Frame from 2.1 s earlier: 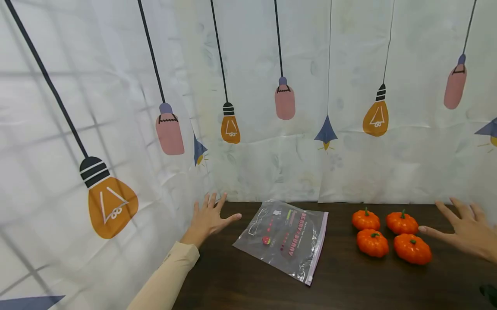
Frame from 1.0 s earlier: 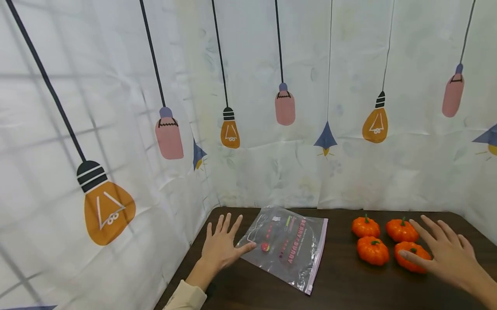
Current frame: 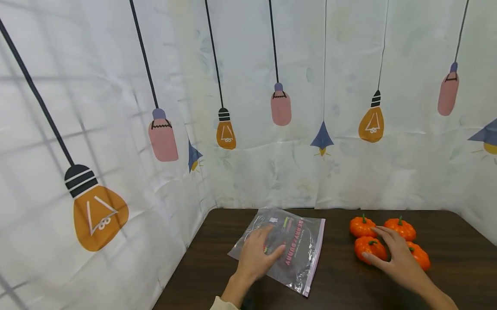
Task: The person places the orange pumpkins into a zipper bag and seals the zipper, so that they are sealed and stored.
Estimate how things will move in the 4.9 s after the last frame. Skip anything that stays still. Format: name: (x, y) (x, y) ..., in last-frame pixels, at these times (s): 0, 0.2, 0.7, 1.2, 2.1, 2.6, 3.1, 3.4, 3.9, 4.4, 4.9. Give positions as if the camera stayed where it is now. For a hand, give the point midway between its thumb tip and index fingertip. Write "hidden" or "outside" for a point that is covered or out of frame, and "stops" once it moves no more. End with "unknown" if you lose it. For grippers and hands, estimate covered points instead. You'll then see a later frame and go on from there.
clear plastic zipper bag: (283, 245) (283, 245) (283, 245) (283, 245) (284, 237) (285, 236) (284, 230) (284, 229) (279, 229) (283, 228) (288, 228)
small orange pumpkin: (370, 250) (370, 250) (370, 250) (370, 250) (370, 250) (370, 250) (370, 250) (370, 250) (364, 248) (364, 246) (351, 243)
left hand: (273, 239) (282, 244) (303, 260) (305, 272) (296, 272) (293, 270) (289, 257) (288, 253) (281, 254) (287, 251) (290, 252)
right hand: (363, 243) (362, 242) (360, 238) (356, 240) (357, 243) (357, 246) (357, 249) (357, 249) (358, 249) (356, 247) (344, 243)

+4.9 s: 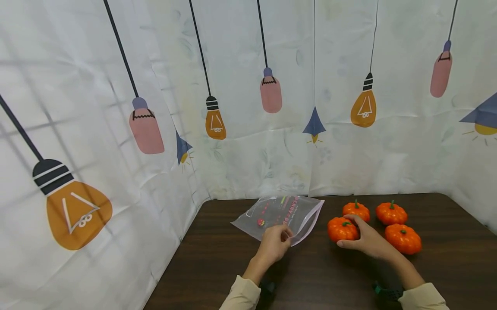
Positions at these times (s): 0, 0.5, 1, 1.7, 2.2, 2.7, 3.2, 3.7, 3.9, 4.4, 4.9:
clear plastic zipper bag: (280, 218) (286, 218) (288, 218) stops
small orange pumpkin: (342, 231) (328, 231) (320, 228) (319, 233) (318, 232) (317, 230) (314, 227) (308, 224) (306, 224) stops
right hand: (337, 230) (322, 230) (313, 228) (314, 235) (315, 234) (316, 234) (317, 235) (314, 233) (312, 234) (323, 229) (343, 214)

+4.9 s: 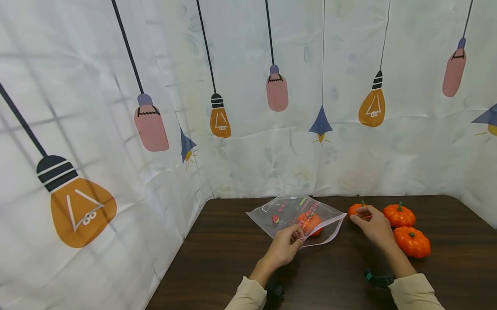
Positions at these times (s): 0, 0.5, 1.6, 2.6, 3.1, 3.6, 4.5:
small orange pumpkin: (360, 214) (362, 215) (360, 218) (361, 217) (362, 213) (361, 208) (348, 222)
right hand: (349, 216) (358, 213) (357, 219) (358, 219) (358, 214) (357, 209) (345, 225)

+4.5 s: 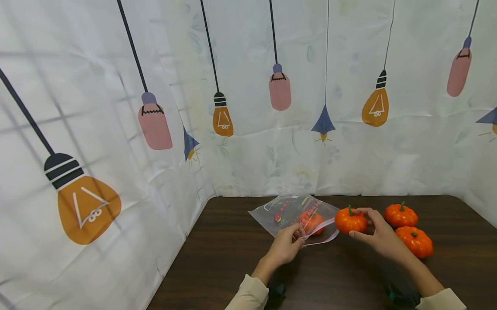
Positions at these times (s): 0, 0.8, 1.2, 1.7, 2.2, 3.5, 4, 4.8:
small orange pumpkin: (350, 221) (337, 241) (331, 242) (325, 243) (319, 240) (317, 232) (316, 231) (308, 228)
right hand: (347, 224) (334, 242) (327, 243) (320, 244) (315, 240) (313, 232) (316, 234) (311, 235)

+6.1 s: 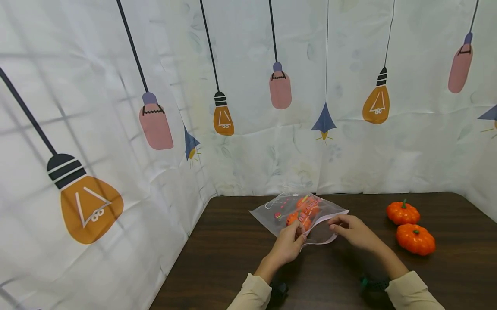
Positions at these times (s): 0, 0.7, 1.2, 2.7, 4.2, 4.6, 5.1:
small orange pumpkin: (415, 239) (415, 239) (415, 239) (415, 239) (399, 227) (374, 226) (350, 231)
right hand: (324, 228) (363, 213) (396, 218) (415, 231) (399, 226) (372, 226) (346, 231)

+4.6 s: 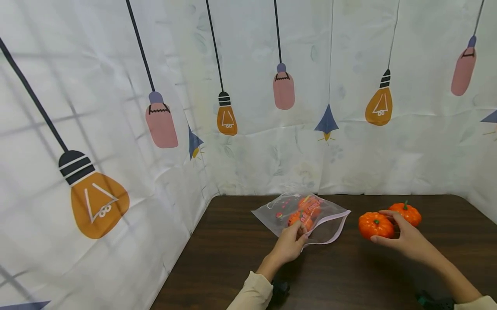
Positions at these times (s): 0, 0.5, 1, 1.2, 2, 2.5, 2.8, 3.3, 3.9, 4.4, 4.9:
small orange pumpkin: (376, 226) (352, 230) (338, 233) (334, 233) (329, 232) (327, 232) (327, 232) (323, 232) (318, 231) (313, 231) (312, 231)
right hand: (374, 226) (348, 231) (334, 234) (331, 234) (326, 231) (325, 230) (325, 231) (324, 233) (322, 235) (316, 237) (316, 238)

